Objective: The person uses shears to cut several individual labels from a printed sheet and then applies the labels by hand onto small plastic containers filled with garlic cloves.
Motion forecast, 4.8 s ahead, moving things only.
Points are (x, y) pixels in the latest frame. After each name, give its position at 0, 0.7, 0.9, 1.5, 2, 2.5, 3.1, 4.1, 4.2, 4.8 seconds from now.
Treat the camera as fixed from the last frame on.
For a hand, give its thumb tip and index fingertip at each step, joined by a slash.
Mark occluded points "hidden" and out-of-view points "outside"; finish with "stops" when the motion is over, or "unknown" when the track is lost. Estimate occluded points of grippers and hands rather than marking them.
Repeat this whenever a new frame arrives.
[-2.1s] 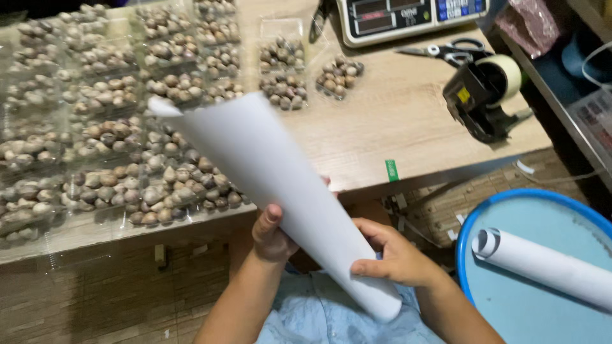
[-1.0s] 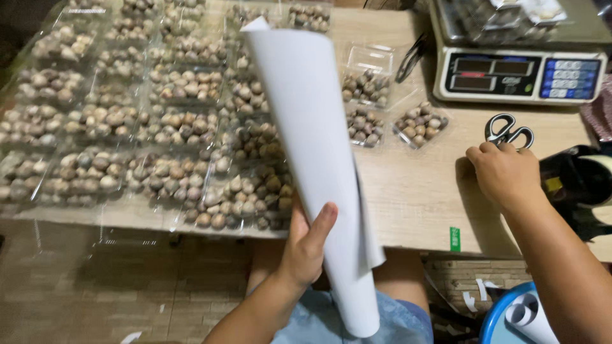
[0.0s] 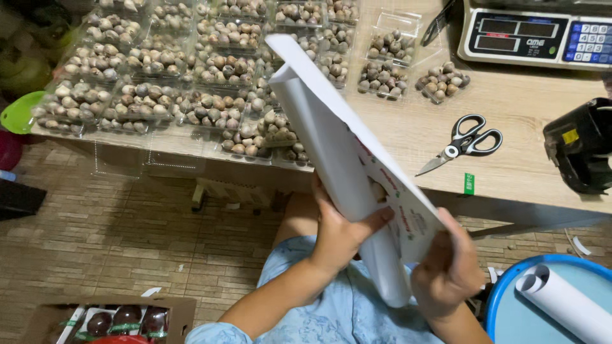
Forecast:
rolled white sheet of printed garlic labels: (349, 172) (382, 175) (370, 175) (376, 162) (361, 190) (356, 176) (389, 170) (345, 136) (348, 131) (379, 121)
black and white scissors: (454, 150) (454, 150) (454, 150) (454, 150) (454, 150) (454, 150) (454, 150) (453, 144) (457, 138) (521, 168)
left hand: (388, 211)/(322, 164) (377, 220)/(353, 184) (373, 209)/(336, 166) (385, 205)/(343, 157) (370, 229)/(364, 193) (364, 215)/(367, 178) (366, 223)/(375, 178) (360, 169)/(348, 143) (362, 168)/(349, 140) (394, 150)/(369, 120)
right hand: (444, 238)/(446, 217) (457, 206)/(464, 190) (456, 209)/(454, 218) (470, 203)/(468, 194) (453, 209)/(446, 201) (451, 167)/(428, 150) (455, 195)/(444, 182) (502, 160)/(488, 138) (506, 161)/(493, 138) (510, 192)/(511, 176)

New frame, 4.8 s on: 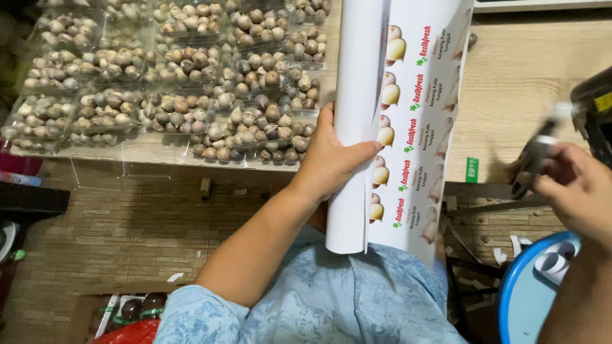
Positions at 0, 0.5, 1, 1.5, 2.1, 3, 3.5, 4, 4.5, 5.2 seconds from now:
rolled white sheet of printed garlic labels: (359, 110) (382, 120) (358, 194) (364, 185) (293, 107) (306, 100) (305, 100) (304, 99) (303, 102) (311, 106)
black and white scissors: (540, 146) (486, 209) (509, 215) (490, 197) (494, 236) (409, 240) stops
left hand: (376, 146)/(349, 108) (398, 154)/(361, 108) (355, 259)/(373, 207) (363, 259)/(385, 220) (328, 133)/(328, 113) (338, 116)/(337, 92) (342, 123)/(337, 98) (343, 120)/(330, 93) (343, 125)/(331, 95) (348, 140)/(347, 110)
right hand: (526, 175)/(529, 155) (414, 245)/(419, 205) (452, 240)/(447, 215) (462, 218)/(425, 200) (458, 260)/(454, 254) (411, 272)/(402, 272) (415, 272)/(396, 263) (409, 270)/(395, 268) (410, 269)/(397, 273) (415, 273)/(396, 270)

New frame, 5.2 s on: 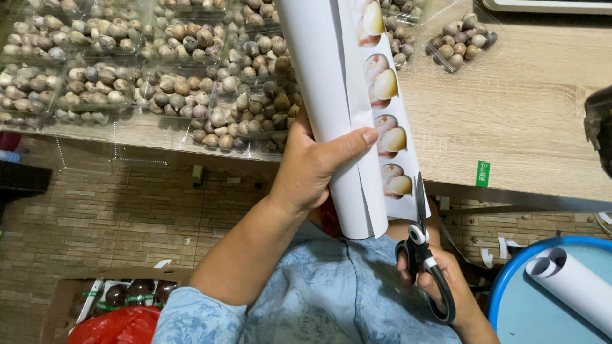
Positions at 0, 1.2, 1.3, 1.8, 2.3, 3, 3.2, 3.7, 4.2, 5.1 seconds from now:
rolled white sheet of printed garlic labels: (335, 96) (338, 99) (339, 102) (326, 100) (306, 92) (292, 87) (295, 91) (350, 115) (362, 130) (365, 123)
black and white scissors: (418, 239) (419, 236) (421, 235) (422, 237) (420, 241) (415, 240) (418, 242) (408, 228) (413, 222) (415, 215)
left hand: (374, 135)/(371, 103) (373, 166)/(371, 129) (371, 169)/(371, 129) (360, 182)/(366, 135) (353, 190)/(365, 144) (350, 192)/(357, 153) (355, 194)/(358, 147) (378, 176)/(356, 120) (388, 182)/(372, 133) (396, 180)/(373, 129)
right hand: (424, 276)/(400, 270) (429, 277)/(397, 273) (432, 278)/(395, 268) (431, 277)/(402, 270) (430, 281)/(412, 275) (422, 282)/(396, 260) (427, 285)/(401, 265) (424, 269)/(396, 263) (418, 263)/(395, 229) (407, 254)/(408, 263)

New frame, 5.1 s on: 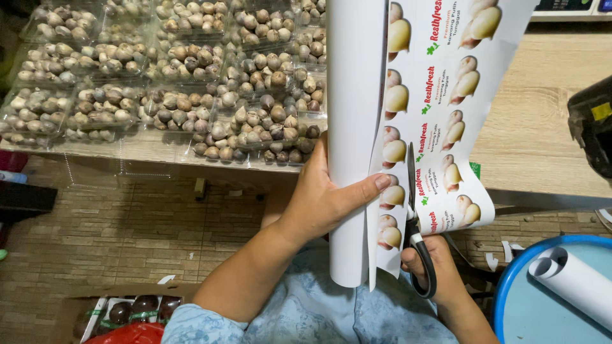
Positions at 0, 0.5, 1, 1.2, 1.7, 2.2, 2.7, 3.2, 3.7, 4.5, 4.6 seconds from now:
rolled white sheet of printed garlic labels: (356, 129) (367, 138) (368, 137) (369, 140) (373, 140) (371, 138) (370, 136) (373, 134) (372, 133) (372, 132) (373, 137)
black and white scissors: (412, 218) (418, 210) (418, 201) (421, 196) (423, 184) (422, 170) (422, 153) (422, 131) (420, 111) (418, 84) (426, 77)
left hand: (386, 181)/(364, 135) (394, 192)/(371, 145) (395, 190)/(370, 144) (396, 195)/(371, 149) (400, 196)/(374, 151) (397, 196)/(373, 150) (396, 194)/(371, 148) (398, 187)/(372, 145) (399, 182)/(371, 138) (400, 181)/(366, 139) (401, 183)/(366, 142)
right hand: (406, 255)/(408, 266) (415, 248)/(398, 201) (413, 239)/(402, 197) (417, 235)/(400, 196) (417, 220)/(403, 199) (415, 206)/(413, 199) (415, 187)/(412, 204) (417, 162)/(412, 176) (412, 136)/(403, 166) (410, 105)/(398, 138) (416, 102)/(404, 137)

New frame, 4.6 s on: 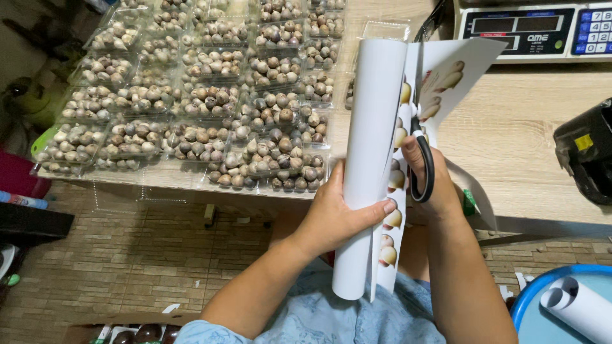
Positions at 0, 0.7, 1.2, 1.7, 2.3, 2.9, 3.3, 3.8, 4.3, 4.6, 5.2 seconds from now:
rolled white sheet of printed garlic labels: (369, 167) (361, 175) (261, 103) (243, 64) (235, 89) stops
black and white scissors: (416, 115) (408, 109) (416, 123) (528, 153) outside (421, 240) (389, 236) (388, 233) (386, 233) (390, 230) (399, 228)
strip of five printed garlic labels: hidden (436, 138) (436, 138) (430, 138) (459, 141) (250, 186) (260, 195) (267, 194) (267, 196) (271, 199) (279, 197)
left hand: (395, 208)/(364, 171) (387, 208)/(361, 173) (296, 109)/(264, 86) (261, 59)/(228, 29) (456, 229)/(444, 200) (322, 170)/(341, 175) (328, 181)/(342, 176) (334, 182)/(353, 178) (334, 185)/(349, 179) (339, 189)/(362, 191) (345, 196)/(361, 225)
right hand: (408, 136)/(399, 167) (400, 122)/(393, 154) (421, 144)/(388, 160) (504, 178)/(532, 176) (534, 220)/(563, 212) (410, 272)/(403, 265) (381, 268)/(375, 270) (382, 265)/(374, 268) (379, 266)/(378, 276) (382, 267)/(377, 269) (385, 263)/(379, 260)

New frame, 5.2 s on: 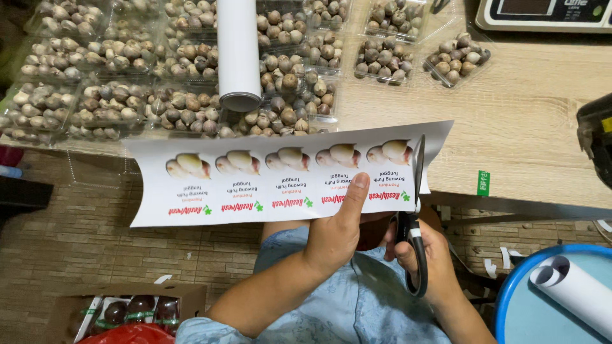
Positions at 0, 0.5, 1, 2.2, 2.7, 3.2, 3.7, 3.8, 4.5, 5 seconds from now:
black and white scissors: (413, 210) (421, 210) (433, 206) (464, 250) (450, 201) (408, 255) (402, 245) (402, 245) (403, 246) (405, 242)
strip of five printed garlic labels: (289, 177) (295, 181) (305, 185) (371, 186) (394, 136) (339, 109) (346, 117) (346, 118) (344, 116) (362, 130)
left hand: (361, 176)/(377, 208) (371, 188)/(373, 186) (380, 198)/(391, 207) (355, 266)/(348, 259) (365, 209)/(369, 200) (341, 155)/(344, 140) (346, 164)/(350, 155) (345, 163)/(349, 152) (347, 165)/(350, 156) (361, 181)/(365, 165)
right hand: (399, 247)/(388, 242) (406, 246)/(392, 245) (413, 242)/(399, 232) (413, 280)/(427, 240) (410, 231)/(415, 223) (402, 288)/(402, 292) (399, 281)/(396, 287) (399, 281)/(396, 287) (397, 279)/(399, 290) (403, 279)/(393, 279)

